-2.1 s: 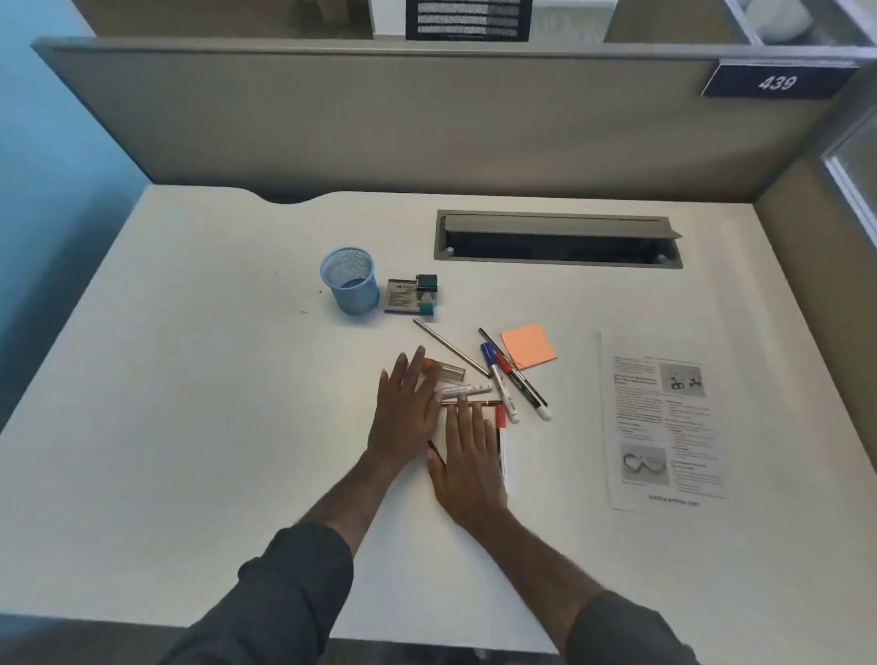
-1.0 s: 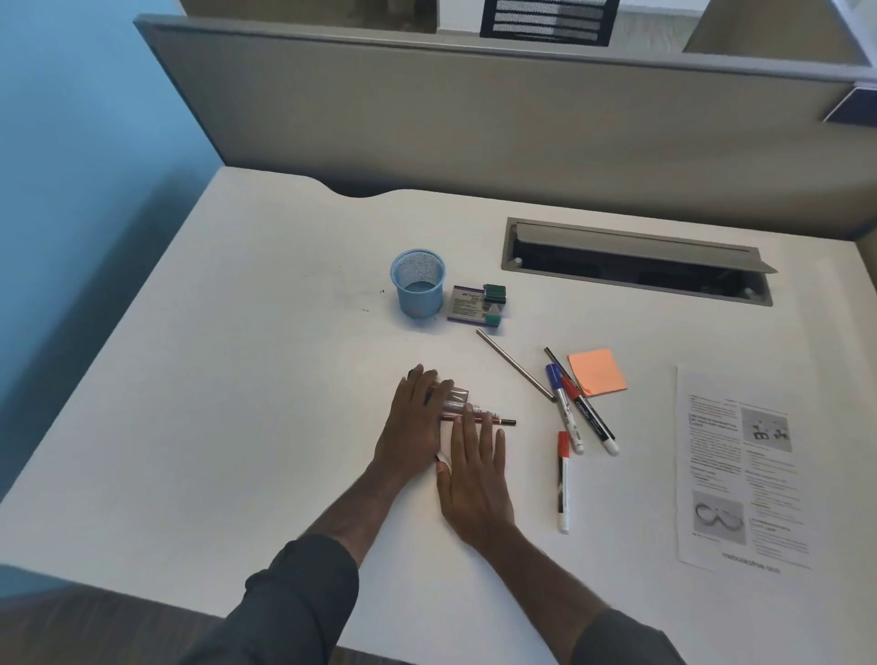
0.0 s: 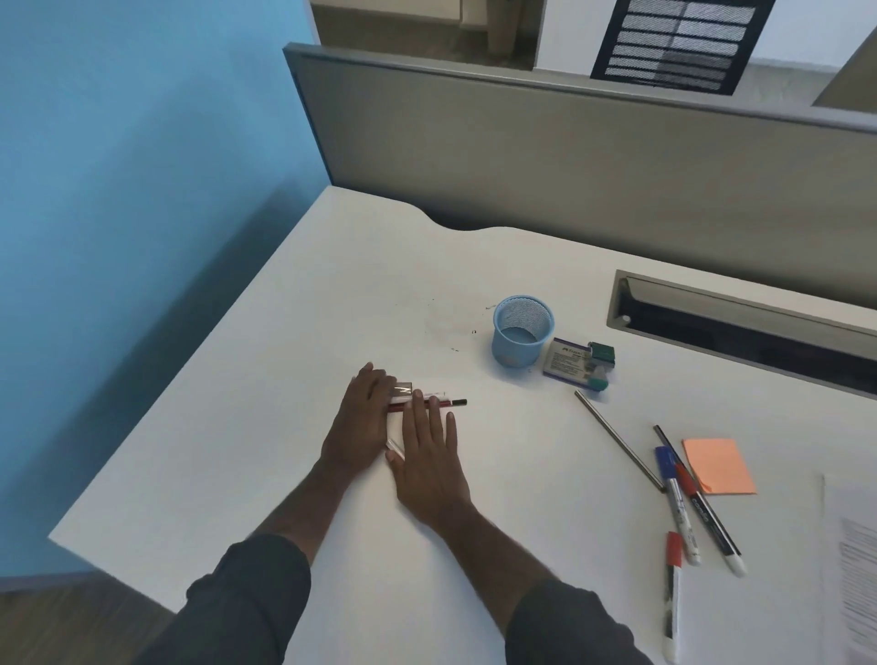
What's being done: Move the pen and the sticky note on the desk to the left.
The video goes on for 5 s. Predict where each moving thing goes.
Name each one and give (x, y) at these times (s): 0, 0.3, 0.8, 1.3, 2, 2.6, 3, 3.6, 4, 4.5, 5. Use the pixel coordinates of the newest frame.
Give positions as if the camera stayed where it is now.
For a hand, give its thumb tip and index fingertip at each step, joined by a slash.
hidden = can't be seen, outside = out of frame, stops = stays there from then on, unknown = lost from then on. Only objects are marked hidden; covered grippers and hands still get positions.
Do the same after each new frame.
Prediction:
orange sticky note pad: (718, 466) (718, 466) (718, 466) (718, 466) (718, 466) (718, 457) (714, 458) (717, 471) (668, 480) (588, 462) (531, 443)
bunch of markers and pencil: (401, 403) (402, 404) (385, 412) stops
silver pencil: (618, 440) (618, 440) (618, 440) (618, 440) (618, 440) (606, 455) (615, 483) (641, 497) (584, 461) (515, 429) (467, 407)
red-capped marker: (673, 596) (673, 596) (673, 596) (673, 596) (673, 596) (673, 596) (673, 596) (652, 545) (592, 499) (518, 461) (464, 434)
red-capped marker: (711, 520) (711, 520) (711, 520) (711, 520) (711, 520) (689, 483) hidden hidden hidden hidden (490, 437)
blue-capped marker: (678, 505) (678, 505) (678, 505) (678, 505) (678, 505) (678, 505) (691, 510) (681, 502) (626, 499) (538, 462) (479, 431)
black pencil: (696, 488) (696, 488) (696, 488) (696, 488) (696, 488) (682, 456) (676, 451) (670, 451) (622, 452) (547, 433) (496, 410)
left hand: (387, 398)/(391, 385) (387, 402)/(388, 383) (396, 401)/(398, 378) (486, 427)/(486, 393) (638, 477)/(616, 428) (602, 476)/(609, 461) (628, 510)/(613, 493) (663, 549)/(632, 499) (596, 504)/(574, 464) (524, 464)/(503, 431) (470, 437)/(451, 416)
right hand: (394, 449)/(415, 408) (391, 450)/(413, 407) (422, 444)/(437, 402) (537, 457)/(556, 414) (641, 533)/(697, 503) (696, 501)/(726, 463) (700, 483)/(715, 444) (674, 491)/(696, 451) (621, 492)/(644, 459) (543, 467)/(567, 442) (486, 439)/(514, 417)

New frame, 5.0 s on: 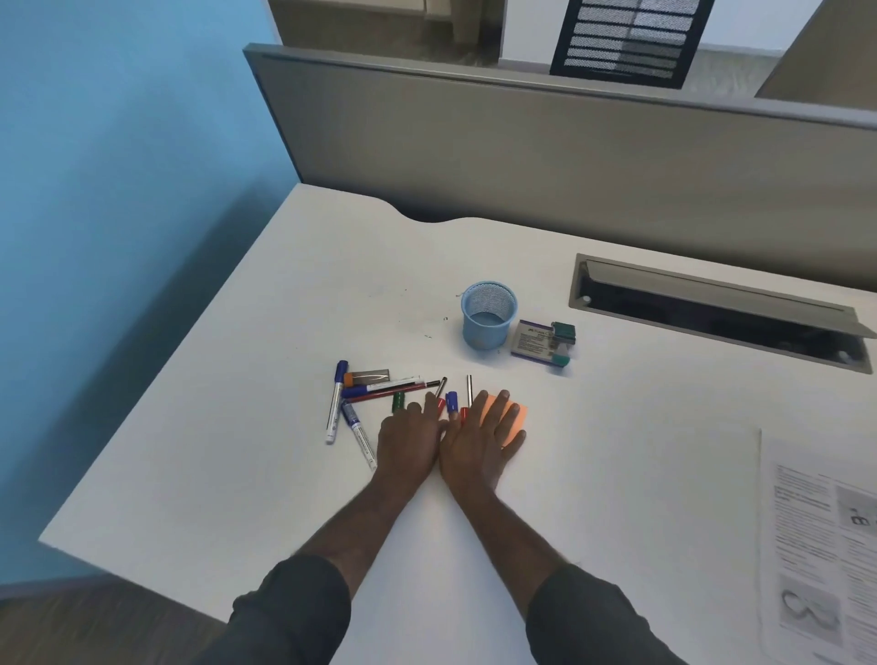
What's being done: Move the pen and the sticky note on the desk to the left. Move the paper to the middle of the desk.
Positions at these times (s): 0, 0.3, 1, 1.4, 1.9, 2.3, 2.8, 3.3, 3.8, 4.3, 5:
orange sticky note pad: (502, 418) (463, 407) (427, 404) (410, 401) (425, 408) stops
printed paper sheet: (822, 551) (822, 551) (822, 551) (822, 551) (822, 551) (822, 551) (822, 551) (822, 551) (822, 551) (802, 556) (686, 515)
silver pencil: (441, 389) (419, 385) (397, 379) (393, 380) (386, 393) (380, 403) (374, 416) stops
red-capped marker: (438, 414) (418, 407) hidden hidden hidden hidden (377, 426) stops
red-capped marker: (463, 415) (449, 431) (413, 468) (409, 468) (411, 457) stops
blue-capped marker: (452, 410) (433, 403) (405, 428) (395, 441) (391, 434) (388, 428) (384, 422) stops
black pencil: (469, 391) (448, 383) (424, 380) (416, 374) (409, 403) stops
left hand: (444, 416)/(427, 399) (420, 409)/(409, 399) (392, 411)/(391, 407) (386, 409)/(390, 403) (399, 396)/(386, 373) (443, 400)/(423, 363) (561, 433)/(543, 389) (705, 495)/(689, 444) (769, 562)/(763, 514) (801, 602)/(778, 546) (663, 557)/(648, 515)
right hand: (459, 417)/(485, 396) (435, 411)/(460, 396) (408, 414)/(424, 393) (398, 423)/(403, 398) (417, 407)/(419, 382) (471, 408)/(484, 370) (609, 444)/(628, 405) (755, 512)/(788, 486) (849, 575)/(876, 549) (864, 602)/outside (760, 587)/(750, 538)

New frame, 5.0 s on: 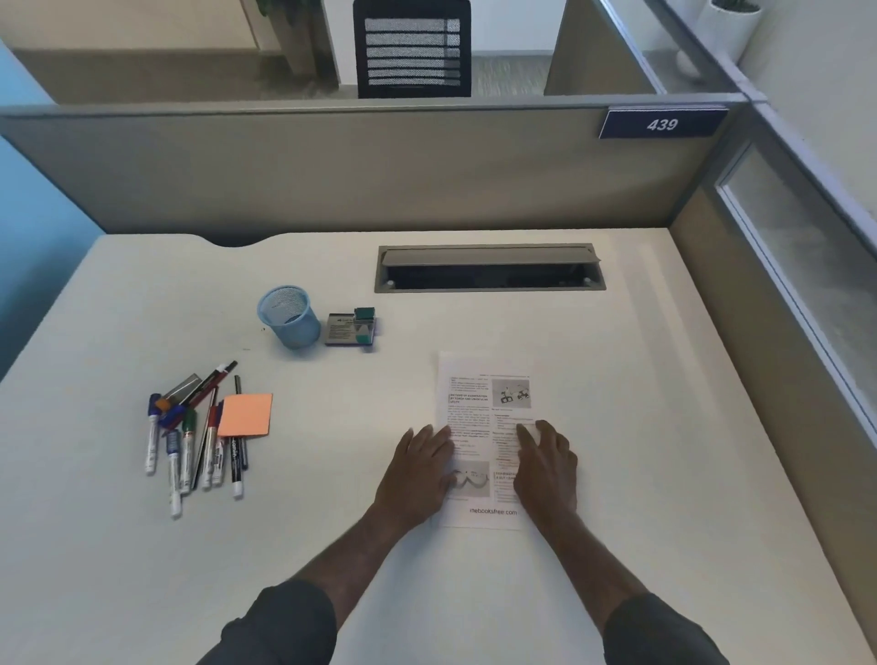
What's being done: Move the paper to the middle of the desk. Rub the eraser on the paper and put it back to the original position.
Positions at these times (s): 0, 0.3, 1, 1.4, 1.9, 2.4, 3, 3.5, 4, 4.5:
printed paper sheet: (489, 437) (457, 442) (442, 445) stops
green and metal stamp: (364, 326) (364, 326) (364, 326) (364, 326) (364, 326) (364, 326) (365, 321) (392, 312) (368, 318) (359, 314)
left hand: (454, 473)/(447, 445) (419, 479)/(415, 454) (401, 475)/(397, 455) (373, 436)/(369, 413) (344, 373)/(333, 344) (341, 354)/(337, 328) (326, 351)/(343, 332) (323, 335)/(337, 321) (321, 323)/(334, 312) (317, 310)/(332, 307)
right hand: (532, 472)/(523, 437) (494, 464)/(490, 440) (479, 465)/(476, 442) (459, 440)/(458, 416) (379, 374)/(390, 346) (353, 344)/(369, 326) (364, 332)/(371, 323) (386, 313)/(398, 304) (365, 321)/(371, 316) (356, 311)/(365, 313)

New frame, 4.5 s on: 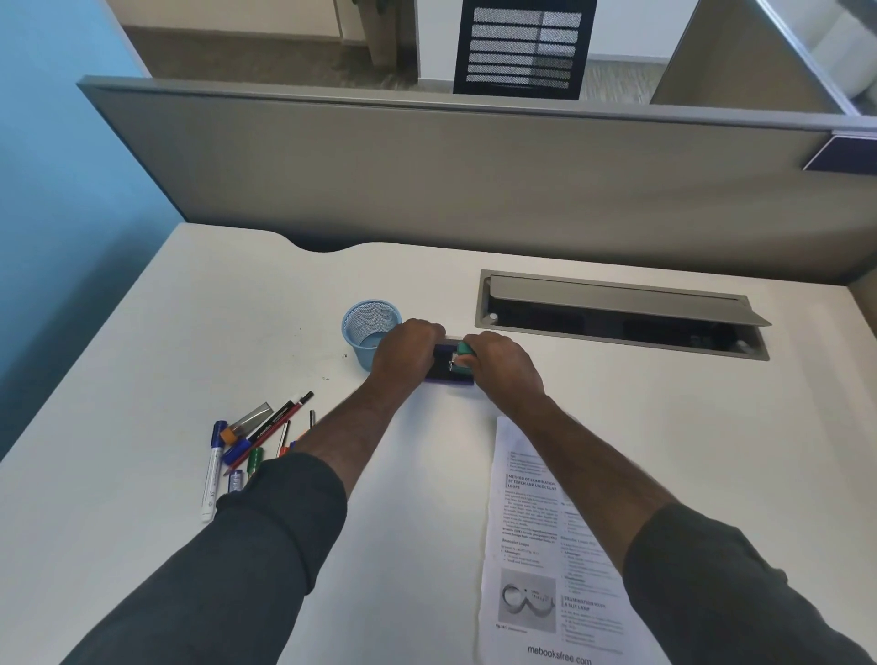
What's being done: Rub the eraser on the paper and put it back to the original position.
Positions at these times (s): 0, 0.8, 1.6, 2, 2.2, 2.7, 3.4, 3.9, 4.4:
green and metal stamp: (462, 357) (458, 361) (457, 361) (465, 365) (482, 370) (509, 382) (600, 473) (650, 636) outside
left hand: (415, 347)/(431, 345) (419, 346)/(432, 345) (419, 346)/(431, 344) (425, 355)/(432, 355) (420, 370)/(433, 363) (414, 394)/(432, 383) (470, 448)/(461, 411) (495, 557)/(490, 510) (488, 566)/(484, 518)
right hand: (462, 355)/(471, 358) (457, 366)/(464, 347) (466, 364)/(465, 346) (479, 375)/(477, 364) (498, 382)/(496, 373) (523, 402)/(518, 381) (617, 477)/(617, 486) (662, 649)/(665, 644) outside

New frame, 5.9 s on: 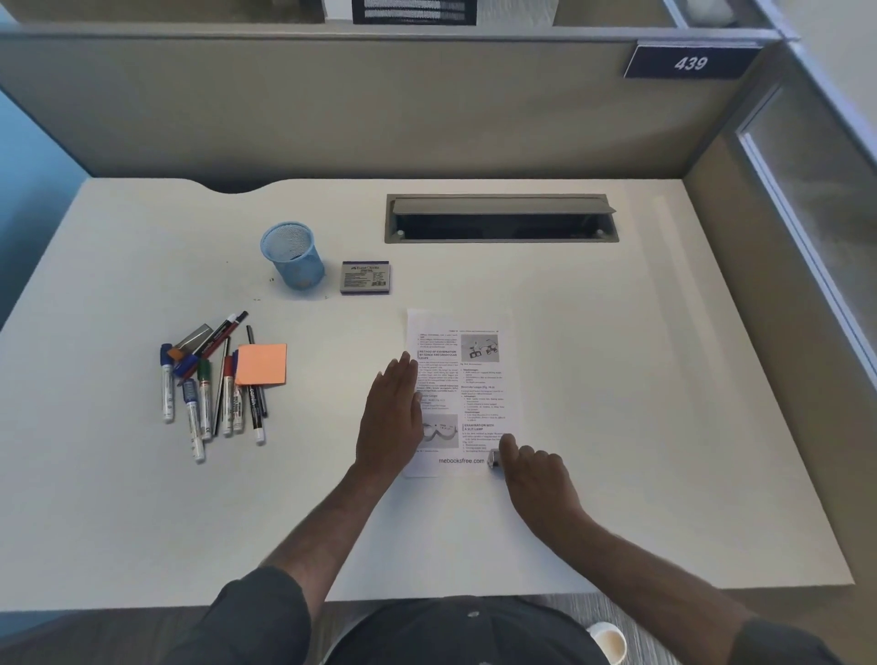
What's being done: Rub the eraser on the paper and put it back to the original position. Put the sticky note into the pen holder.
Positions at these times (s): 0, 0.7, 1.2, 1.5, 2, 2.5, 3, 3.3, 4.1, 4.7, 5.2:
orange sticky note pad: (260, 363) (260, 363) (260, 363) (260, 363) (260, 363) (260, 363) (260, 363) (260, 363) (265, 368) (275, 380) (276, 382)
green and metal stamp: (497, 457) (501, 385) (442, 335) (393, 297) (376, 267) stops
left hand: (414, 397)/(410, 363) (403, 404)/(397, 370) (388, 412)/(381, 378) (377, 391)/(371, 373) (366, 387)/(359, 378) (379, 405)/(353, 378) (379, 404)/(353, 377) (376, 402)/(353, 375) (229, 378)/(223, 364) (231, 383)/(225, 366) (228, 387)/(224, 373)
right hand: (532, 496)/(523, 452) (511, 395)/(508, 383) (440, 355)/(442, 338) (391, 317)/(392, 309) (377, 286)/(377, 277) (376, 293)/(378, 281) (369, 299)/(378, 279) (355, 300)/(372, 280) (268, 371)/(264, 345) (272, 396)/(283, 358) (281, 365)/(288, 356)

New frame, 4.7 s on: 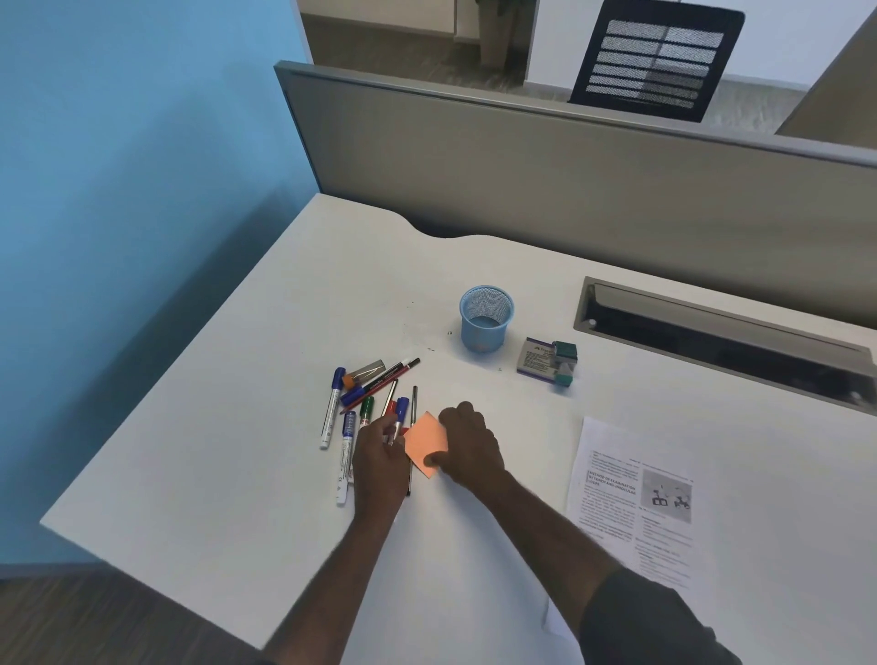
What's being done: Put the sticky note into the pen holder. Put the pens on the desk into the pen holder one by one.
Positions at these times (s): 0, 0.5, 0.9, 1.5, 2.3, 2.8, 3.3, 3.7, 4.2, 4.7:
orange sticky note pad: (429, 443) (432, 447) (447, 426) (483, 296) (495, 303) (495, 316) (493, 317) stops
black pencil: (412, 432) (412, 432) (412, 432) (412, 432) (412, 432) (412, 432) (412, 432) (412, 432) (413, 436) (445, 443)
left hand: (396, 439)/(395, 418) (391, 442)/(391, 424) (422, 431)/(420, 430) (458, 286)/(465, 284) (477, 287)/(488, 291) (483, 303)/(482, 306) (481, 303)/(485, 298) (463, 275)/(466, 266) (409, 363)/(412, 350) (406, 376)/(407, 364)
right hand: (425, 463)/(444, 423) (445, 434)/(451, 425) (465, 421)/(462, 420) (457, 475)/(481, 416) (459, 471)/(481, 413) (458, 470)/(480, 412) (458, 471)/(480, 413) (451, 460)/(466, 421) (418, 411)/(430, 411) (442, 419)/(445, 416)

